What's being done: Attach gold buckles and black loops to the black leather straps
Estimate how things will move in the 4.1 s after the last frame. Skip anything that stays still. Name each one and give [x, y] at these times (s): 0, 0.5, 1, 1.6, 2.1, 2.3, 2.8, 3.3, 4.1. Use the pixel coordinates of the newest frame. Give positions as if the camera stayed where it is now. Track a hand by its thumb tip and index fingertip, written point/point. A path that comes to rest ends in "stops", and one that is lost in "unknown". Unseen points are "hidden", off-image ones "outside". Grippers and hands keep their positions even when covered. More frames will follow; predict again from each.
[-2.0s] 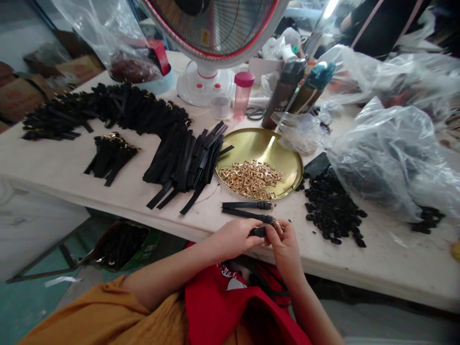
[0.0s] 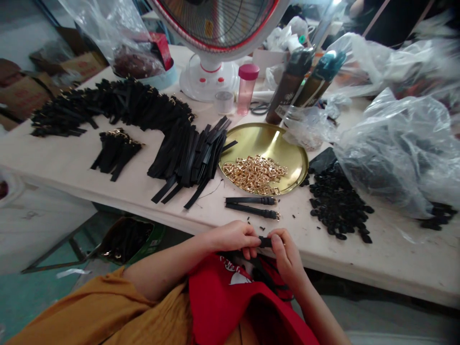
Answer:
black leather strap with gold buckle: [263, 241] [265, 235] [263, 232] [261, 228] [257, 212] stops
black leather strap: hidden hidden hidden hidden hidden hidden [245, 194] [260, 216] [251, 227]
left hand: [260, 244]/[258, 250] [267, 243]/[263, 246] [263, 238]/[259, 244] [261, 233]/[254, 236] [249, 194]/[240, 191] [213, 166]/[210, 162] [233, 195]/[239, 195] [264, 198]/[265, 196] [269, 216]/[279, 215]
right hand: [273, 236]/[268, 239] [277, 230]/[269, 233] [273, 232]/[265, 231] [274, 230]/[267, 226] [276, 210]/[277, 204] [281, 212]/[281, 207] [306, 214]/[293, 204] [273, 237]/[271, 235] [320, 195]/[322, 192]

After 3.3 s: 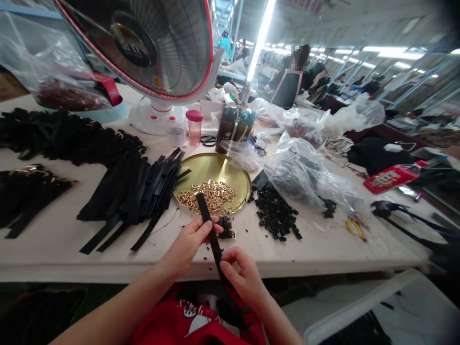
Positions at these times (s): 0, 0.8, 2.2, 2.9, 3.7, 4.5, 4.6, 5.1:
black leather strap: [213, 240] [206, 253] [212, 257] [209, 252] [205, 238] [197, 234] [198, 235] [202, 238]
small black loop: hidden [264, 207] [229, 234] [221, 236] [214, 235] hidden hidden hidden
left hand: [213, 222]/[216, 219] [220, 237]/[230, 234] [219, 252]/[225, 258] [219, 244]/[222, 256] [209, 232]/[213, 227] [209, 227]/[209, 233] [210, 232]/[210, 237] [213, 237]/[213, 241]
right hand: [227, 258]/[226, 257] [262, 209]/[263, 207] [230, 231]/[228, 222] [224, 235]/[220, 232] [219, 230]/[214, 234] [214, 229]/[215, 235] [212, 235]/[213, 239] [215, 238]/[216, 228]

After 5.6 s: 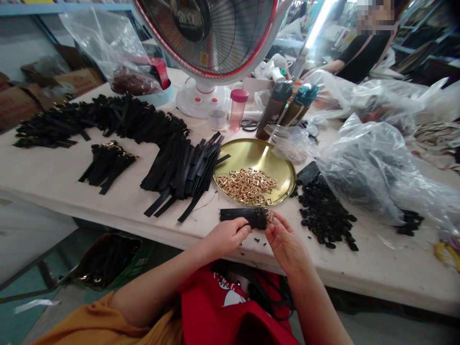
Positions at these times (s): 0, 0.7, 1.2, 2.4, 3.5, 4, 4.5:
black leather strap: [244, 226] [245, 233] [252, 237] [250, 229] [250, 230] [243, 247] [237, 228]
gold buckle: [270, 218] [250, 229] [252, 235] hidden hidden hidden hidden
small black loop: hidden hidden hidden [311, 210] [268, 225] [277, 238] [285, 250]
left hand: [252, 228]/[250, 235] [251, 236]/[251, 240] [252, 235]/[249, 247] [263, 233]/[261, 236] [258, 230]/[257, 238] [260, 239]/[260, 241] [248, 228]/[244, 237]
right hand: [271, 221]/[271, 215] [254, 233]/[256, 236] [260, 232]/[260, 240] [308, 212]/[306, 213] [271, 224]/[270, 224] [264, 232]/[260, 232] [290, 246]/[284, 246]

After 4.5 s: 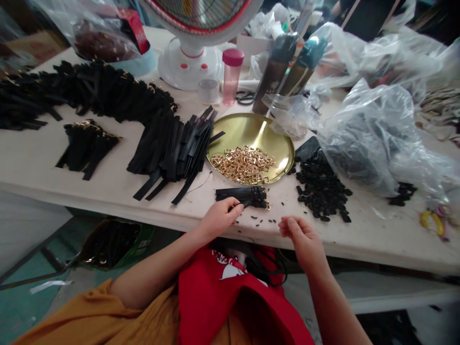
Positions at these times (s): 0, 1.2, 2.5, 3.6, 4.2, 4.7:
black leather strap: [233, 208] [250, 229] [248, 234] [249, 234] [250, 227] [249, 232]
small black loop: [281, 226] [266, 227] [259, 234] [256, 232] [260, 226] [257, 231]
left hand: [244, 207]/[240, 216] [253, 231]/[252, 237] [248, 235]/[245, 242] [252, 235]/[248, 241] [254, 228]/[253, 236] [250, 234]/[250, 236]
right hand: [286, 222]/[279, 223] [270, 224]/[266, 226] [260, 231]/[261, 231] [258, 229]/[258, 231] [266, 231]/[261, 229] [260, 231]/[259, 231]

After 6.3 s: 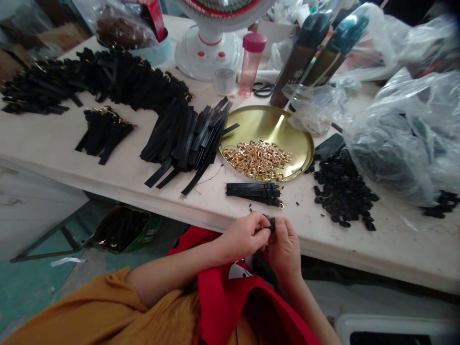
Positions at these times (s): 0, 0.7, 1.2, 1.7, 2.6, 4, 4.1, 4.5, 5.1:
black leather strap: [262, 228] [270, 223] [270, 221] [270, 221] [274, 222] [258, 232] [258, 231] [258, 237] [259, 241]
gold buckle: hidden hidden hidden hidden [268, 219] [283, 228] [282, 228] [280, 232] [277, 240]
small black loop: [272, 224] [276, 221] [276, 219] [273, 221] [276, 222] [268, 232] [267, 231] [261, 237] [262, 241]
left hand: [267, 232]/[268, 231] [274, 225]/[277, 218] [272, 224]/[272, 223] [268, 223]/[270, 222] [268, 226]/[267, 214] [253, 238]/[255, 235] [255, 239]/[257, 235] [258, 241]/[257, 241] [260, 242]/[262, 241]
right hand: [278, 220]/[268, 226] [285, 219]/[270, 212] [283, 215]/[270, 209] [275, 220]/[263, 212] [280, 221]/[270, 215] [272, 226]/[276, 233] [271, 226]/[277, 226] [265, 233]/[267, 232] [266, 237]/[268, 239]

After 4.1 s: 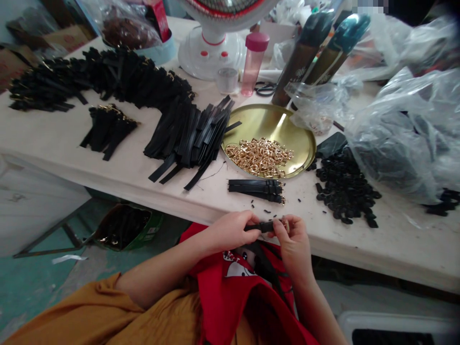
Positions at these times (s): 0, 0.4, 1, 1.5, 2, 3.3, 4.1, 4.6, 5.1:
black leather strap: [261, 226] [261, 232] [262, 235] [260, 239] [255, 243] [252, 249] [258, 246] [264, 248] [265, 242]
gold buckle: [285, 222] [283, 227] [280, 235] [278, 241] hidden hidden hidden [286, 251] [287, 245]
small black loop: [270, 226] [264, 232] [265, 235] [262, 239] [257, 245] [254, 249] [262, 247] [269, 249] [269, 243]
left hand: [258, 233]/[260, 230] [261, 235]/[260, 236] [263, 236]/[265, 235] [261, 241]/[263, 233] [253, 252]/[260, 237] [247, 254]/[247, 258] [256, 249]/[249, 257] [264, 252]/[252, 260] [265, 246]/[254, 255]
right hand: [274, 220]/[280, 221] [268, 227]/[270, 227] [269, 231]/[271, 234] [264, 238]/[267, 238] [260, 246]/[261, 248] [258, 249]/[259, 252] [268, 250]/[269, 252] [273, 246]/[275, 250] [273, 243]/[274, 245]

